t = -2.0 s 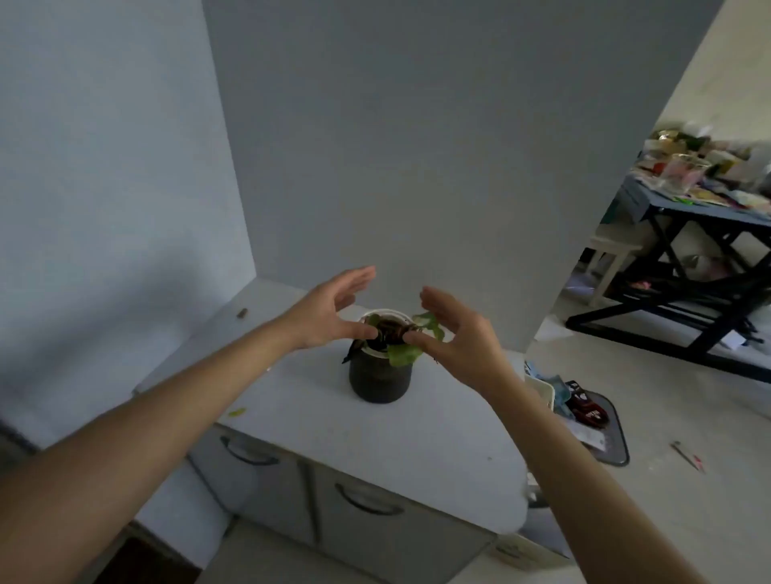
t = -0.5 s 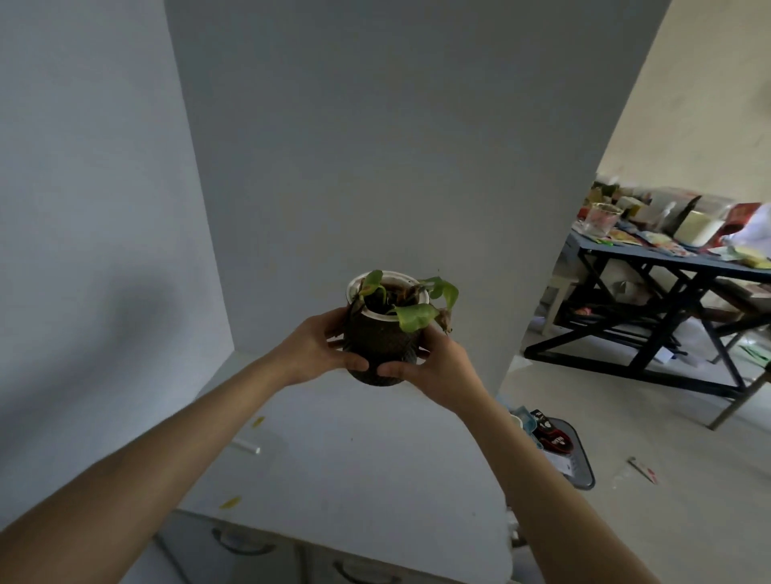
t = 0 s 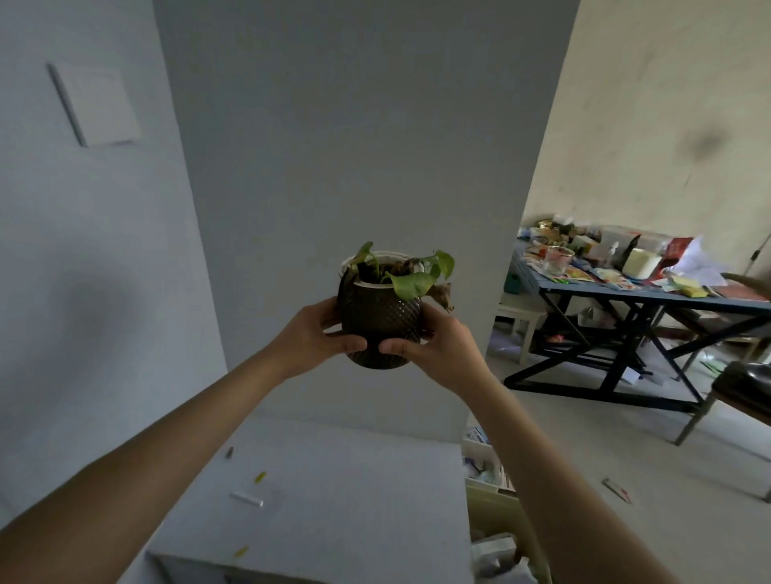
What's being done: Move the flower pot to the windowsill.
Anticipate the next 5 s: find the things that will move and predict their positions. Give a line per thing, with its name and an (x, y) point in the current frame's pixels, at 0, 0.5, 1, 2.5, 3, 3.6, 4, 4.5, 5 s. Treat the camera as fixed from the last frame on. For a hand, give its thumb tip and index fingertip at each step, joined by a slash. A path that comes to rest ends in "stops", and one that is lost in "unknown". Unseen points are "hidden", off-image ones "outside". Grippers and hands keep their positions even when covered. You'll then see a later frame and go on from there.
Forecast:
dark textured flower pot with green plant: (381, 313) (490, 205) outside hidden hidden outside outside outside outside
left hand: (368, 342)/(365, 302) (465, 241)/(457, 200) outside unknown
right hand: (380, 344)/(396, 305) (483, 244)/(488, 211) outside unknown

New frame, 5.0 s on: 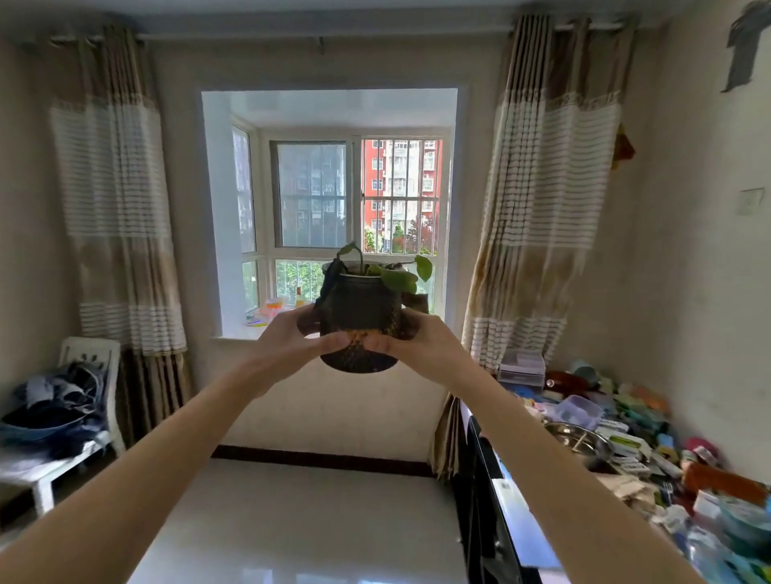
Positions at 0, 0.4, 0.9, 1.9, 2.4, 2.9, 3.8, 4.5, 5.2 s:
dark textured flower pot with green plant: (360, 321) (367, 293) (358, 280) (360, 261) (352, 255) (342, 253) (341, 247) (345, 252) (343, 267)
left hand: (355, 337)/(349, 314) (364, 303)/(357, 291) (353, 289)/(352, 278) (357, 266)/(356, 257) (350, 259)/(350, 251) (340, 256)/(340, 250) (338, 249)/(339, 244) (343, 254)/(343, 249) (341, 271)/(340, 265)
right hand: (364, 337)/(373, 317) (370, 303)/(373, 291) (359, 288)/(362, 280) (361, 267)/(363, 262) (353, 260)/(355, 256) (343, 256)/(345, 253) (342, 251)/(344, 248) (346, 256)/(348, 252) (344, 271)/(346, 267)

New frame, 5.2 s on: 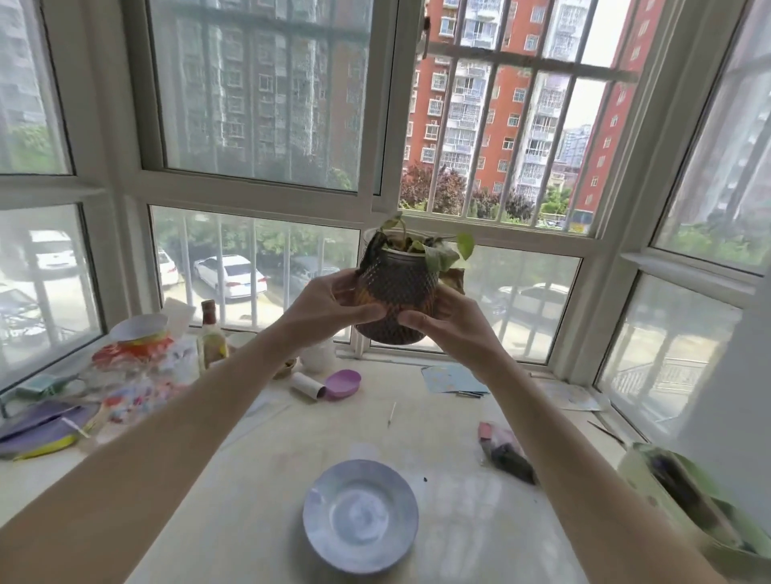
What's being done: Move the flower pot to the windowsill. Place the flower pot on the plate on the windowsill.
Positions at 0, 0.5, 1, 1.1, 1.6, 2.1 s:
dark textured flower pot with green plant: (396, 294) (386, 378) (378, 431) (377, 443) (372, 484) (367, 502)
left hand: (383, 315)/(382, 281) (380, 400)/(377, 361) (367, 455)/(364, 418) (367, 469)/(363, 431) (353, 513)/(358, 470) (346, 532)/(347, 495)
right hand: (399, 317)/(406, 288) (389, 399)/(395, 365) (381, 454)/(388, 419) (381, 466)/(388, 429) (375, 512)/(379, 477) (367, 532)/(373, 488)

